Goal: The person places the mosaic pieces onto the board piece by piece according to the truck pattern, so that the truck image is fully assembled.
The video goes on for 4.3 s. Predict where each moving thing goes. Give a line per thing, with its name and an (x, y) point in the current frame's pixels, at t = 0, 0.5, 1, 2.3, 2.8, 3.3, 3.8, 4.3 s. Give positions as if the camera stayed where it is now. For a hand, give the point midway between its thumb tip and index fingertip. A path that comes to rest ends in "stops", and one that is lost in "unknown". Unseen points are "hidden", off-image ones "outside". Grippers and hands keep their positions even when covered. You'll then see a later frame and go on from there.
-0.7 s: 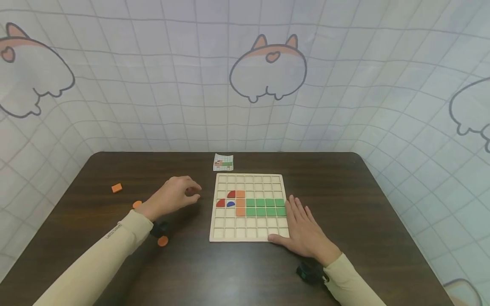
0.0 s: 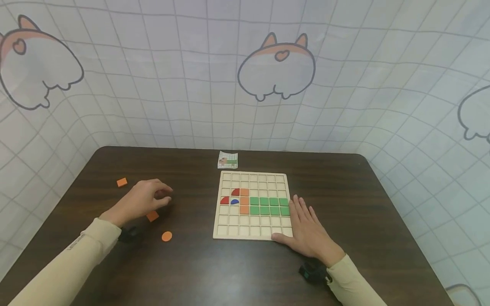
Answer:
orange square tile: (152, 216) (152, 215) (152, 215) (168, 206) (184, 201) (200, 201) (214, 203) (226, 205)
left hand: (174, 195) (162, 208) (159, 212) (173, 205) (188, 200) (204, 201) (218, 203) (231, 205)

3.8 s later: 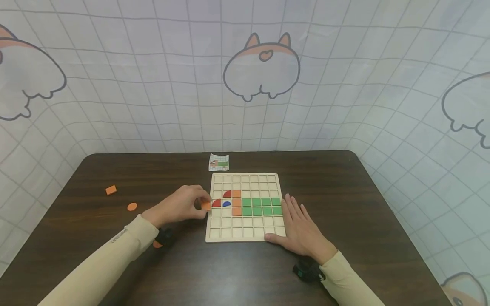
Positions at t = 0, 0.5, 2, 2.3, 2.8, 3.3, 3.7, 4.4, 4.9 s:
orange square tile: (206, 206) (218, 208) (226, 212) stops
left hand: (210, 206) (223, 207) (225, 207) (207, 201) (173, 191) (144, 184) (132, 179) (123, 182) (121, 185)

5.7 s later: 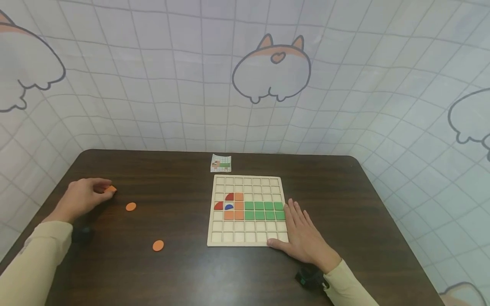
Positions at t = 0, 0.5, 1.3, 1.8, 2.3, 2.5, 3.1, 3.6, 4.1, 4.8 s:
orange square tile: (111, 190) (123, 189) (151, 194) (170, 198) (186, 201) (191, 202) (208, 209) (218, 214) stops
left hand: (118, 187) (130, 187) (156, 191) (175, 195) (190, 199) (195, 201) (212, 207) (221, 212) stops

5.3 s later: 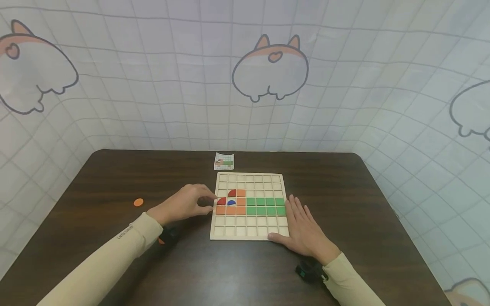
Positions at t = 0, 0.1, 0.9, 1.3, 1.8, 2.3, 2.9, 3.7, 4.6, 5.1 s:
orange round tile: (161, 241) (161, 241) (161, 241) (161, 241) (162, 238) (170, 231) (197, 219) (233, 212) (267, 216) (271, 220)
left hand: (216, 203) (213, 202) (183, 217) (173, 232) (170, 235) (178, 229) (204, 217) (238, 210) (271, 216) (275, 218)

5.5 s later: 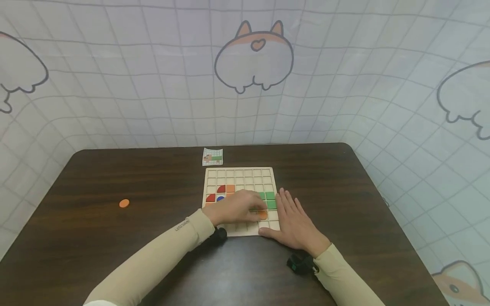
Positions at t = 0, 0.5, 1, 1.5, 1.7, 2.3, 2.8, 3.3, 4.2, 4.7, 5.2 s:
orange round tile: (124, 203) (124, 203) (124, 203) (124, 203) (124, 203) (124, 202) (125, 201) (132, 199) (164, 197) (183, 201) (199, 206)
left hand: (263, 211) (240, 202) (177, 188) (132, 190) (131, 193) (132, 198) (132, 198) (138, 196) (169, 195) (187, 198) (203, 204)

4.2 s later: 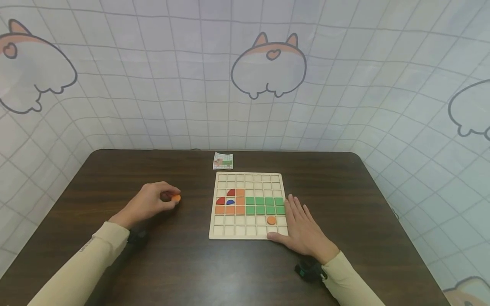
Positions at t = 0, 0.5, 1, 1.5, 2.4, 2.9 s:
orange round tile: (176, 198) (195, 202) (210, 207) (221, 214) (230, 219) (229, 221)
left hand: (181, 196) (199, 200) (214, 206) (225, 212) (232, 217) (230, 215)

